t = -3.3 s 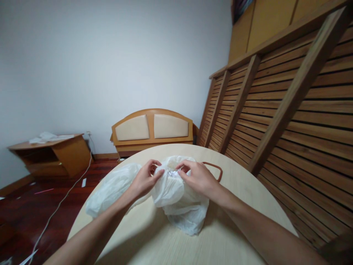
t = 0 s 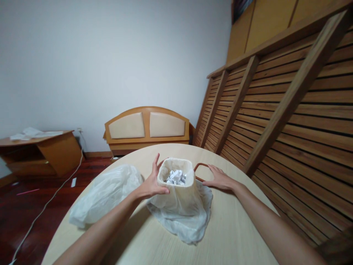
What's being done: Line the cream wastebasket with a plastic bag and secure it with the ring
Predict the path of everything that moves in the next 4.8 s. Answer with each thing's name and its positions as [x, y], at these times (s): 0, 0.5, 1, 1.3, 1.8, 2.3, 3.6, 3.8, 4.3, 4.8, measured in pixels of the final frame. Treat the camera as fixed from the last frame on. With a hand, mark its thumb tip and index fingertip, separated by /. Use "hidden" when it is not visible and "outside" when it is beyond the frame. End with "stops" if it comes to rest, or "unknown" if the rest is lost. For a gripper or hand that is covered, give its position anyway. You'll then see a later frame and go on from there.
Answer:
cream wastebasket: [178, 187] [177, 189] [177, 189] [177, 189] [177, 189] [177, 189] [166, 158] [151, 145] [138, 153] [135, 156]
white plastic bag: [180, 202] [178, 203] [178, 203] [178, 203] [178, 203] [178, 203] [168, 166] [154, 151] [141, 155] [136, 158]
brown square ring: [205, 173] [203, 154] [176, 166] [174, 170] [174, 171] [174, 171] [162, 143] [147, 132] [133, 143] [132, 145]
left hand: [167, 191]/[157, 152] [161, 160]/[163, 148] [168, 154]/[168, 154] [167, 158]/[167, 159] [168, 158]/[168, 160] [169, 160]/[169, 161] [158, 153]/[157, 152] [147, 142]/[147, 141] [137, 148]/[136, 148] [152, 184]/[151, 176]
right hand: [202, 182]/[206, 163] [200, 163]/[207, 144] [178, 186]/[177, 147] [176, 189]/[174, 152] [176, 192]/[175, 154] [176, 193]/[175, 156] [194, 187]/[199, 166] [192, 192]/[195, 172] [189, 195]/[189, 181] [189, 196]/[187, 185]

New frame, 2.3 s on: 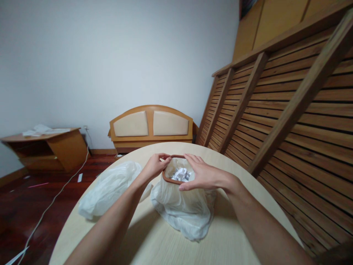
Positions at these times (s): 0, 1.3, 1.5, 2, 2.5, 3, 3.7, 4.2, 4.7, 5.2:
cream wastebasket: [181, 187] [170, 156] [156, 143] [142, 151] [139, 153] stops
white plastic bag: [183, 202] [172, 164] [158, 149] [145, 153] [141, 156] stops
brown square ring: [179, 169] [166, 141] [152, 130] [137, 141] stops
left hand: [173, 158]/[173, 159] [162, 151]/[162, 150] [151, 140]/[152, 139] [141, 146]/[141, 146] [156, 182]/[155, 173] [165, 182]/[167, 178] [181, 195]/[182, 184] stops
right hand: [180, 190]/[179, 154] [198, 186]/[203, 165] [195, 191]/[198, 170] [193, 194]/[192, 180] [192, 195]/[191, 184] [190, 192]/[188, 181] [185, 191]/[185, 177] [185, 191]/[185, 178] unknown

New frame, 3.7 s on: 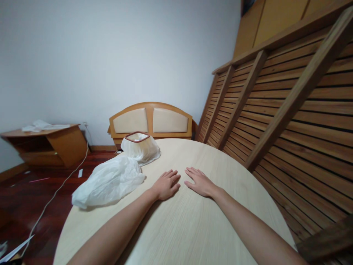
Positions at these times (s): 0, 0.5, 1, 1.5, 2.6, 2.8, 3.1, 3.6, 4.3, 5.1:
cream wastebasket: [140, 148] [140, 148] [140, 148] [140, 148] [140, 148] [140, 148] [142, 148] [161, 152] [185, 174] [186, 179]
white plastic bag: [141, 150] [141, 150] [141, 150] [141, 150] [141, 150] [141, 150] [145, 151] [163, 156] [185, 183] [187, 189]
brown square ring: [137, 137] [137, 137] [137, 137] [137, 137] [137, 137] [137, 137] [138, 137] [157, 140] [185, 156] [187, 161]
left hand: [180, 186]/[181, 177] [180, 185]/[181, 176] [179, 185]/[180, 176] [179, 185]/[180, 176] [159, 155]/[159, 148] [147, 145]/[145, 137] [140, 144]/[139, 141] [157, 147]/[157, 146] [176, 167]/[175, 167] [186, 174]/[187, 173]

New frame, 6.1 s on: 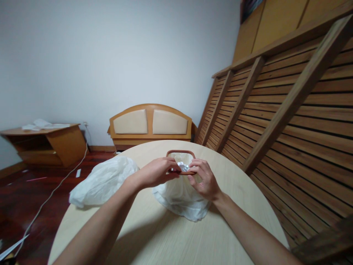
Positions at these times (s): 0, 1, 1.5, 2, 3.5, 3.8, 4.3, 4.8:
brown square ring: [181, 162] [181, 161] [181, 160] [184, 158] [213, 158] [212, 163] [212, 165] [219, 163]
right hand: [189, 175]/[187, 173] [185, 174]/[187, 173] [188, 173]/[188, 169] [192, 170]/[191, 169] [214, 162]/[212, 162] [215, 167]/[213, 168] [219, 172]/[214, 170] [214, 175]/[209, 168]

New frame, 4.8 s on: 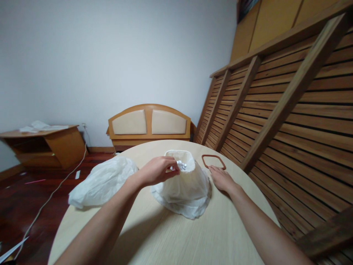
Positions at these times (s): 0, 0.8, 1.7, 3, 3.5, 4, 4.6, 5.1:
cream wastebasket: [180, 179] [177, 172] [174, 167] [174, 163] stops
white plastic bag: [181, 188] [179, 181] [176, 174] [175, 168] [177, 169] [177, 167] stops
left hand: [179, 172]/[178, 175] [175, 165]/[174, 166] [172, 160]/[172, 161] [176, 177]/[178, 176] [174, 179]/[174, 178] [160, 171]/[160, 173] [156, 152]/[158, 150] [168, 161]/[168, 161]
right hand: [213, 174]/[208, 167] [200, 162]/[197, 161] [182, 197]/[182, 197] [185, 177]/[183, 171] [188, 171]/[187, 171] [195, 164]/[193, 165] [197, 162]/[194, 162] [198, 163]/[192, 162]

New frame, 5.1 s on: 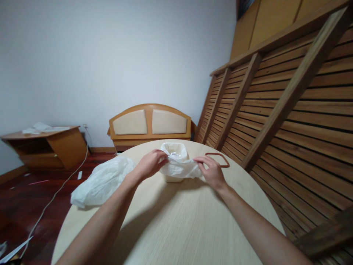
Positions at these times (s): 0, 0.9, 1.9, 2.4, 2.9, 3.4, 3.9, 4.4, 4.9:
cream wastebasket: [174, 163] [172, 169] [172, 170] [172, 170] [172, 170] [175, 170] [174, 171] [174, 171] [178, 174]
white plastic bag: [178, 164] [176, 169] [174, 174] [173, 172] [171, 171] [175, 172] [175, 174] [173, 173] [172, 178]
left hand: [168, 160]/[169, 160] [168, 154]/[172, 154] [180, 172]/[184, 173] [165, 160]/[169, 158] [161, 151]/[163, 151] [173, 155]/[177, 155] [170, 160]/[172, 160] [161, 150]/[161, 151] [170, 152]/[168, 146]
right hand: [199, 161]/[193, 161] [194, 164]/[190, 162] [186, 170]/[183, 171] [188, 168]/[186, 168] [186, 171]/[183, 173] [186, 171]/[183, 172] [187, 168]/[184, 169] [187, 169]/[184, 169] [180, 179]/[175, 180]

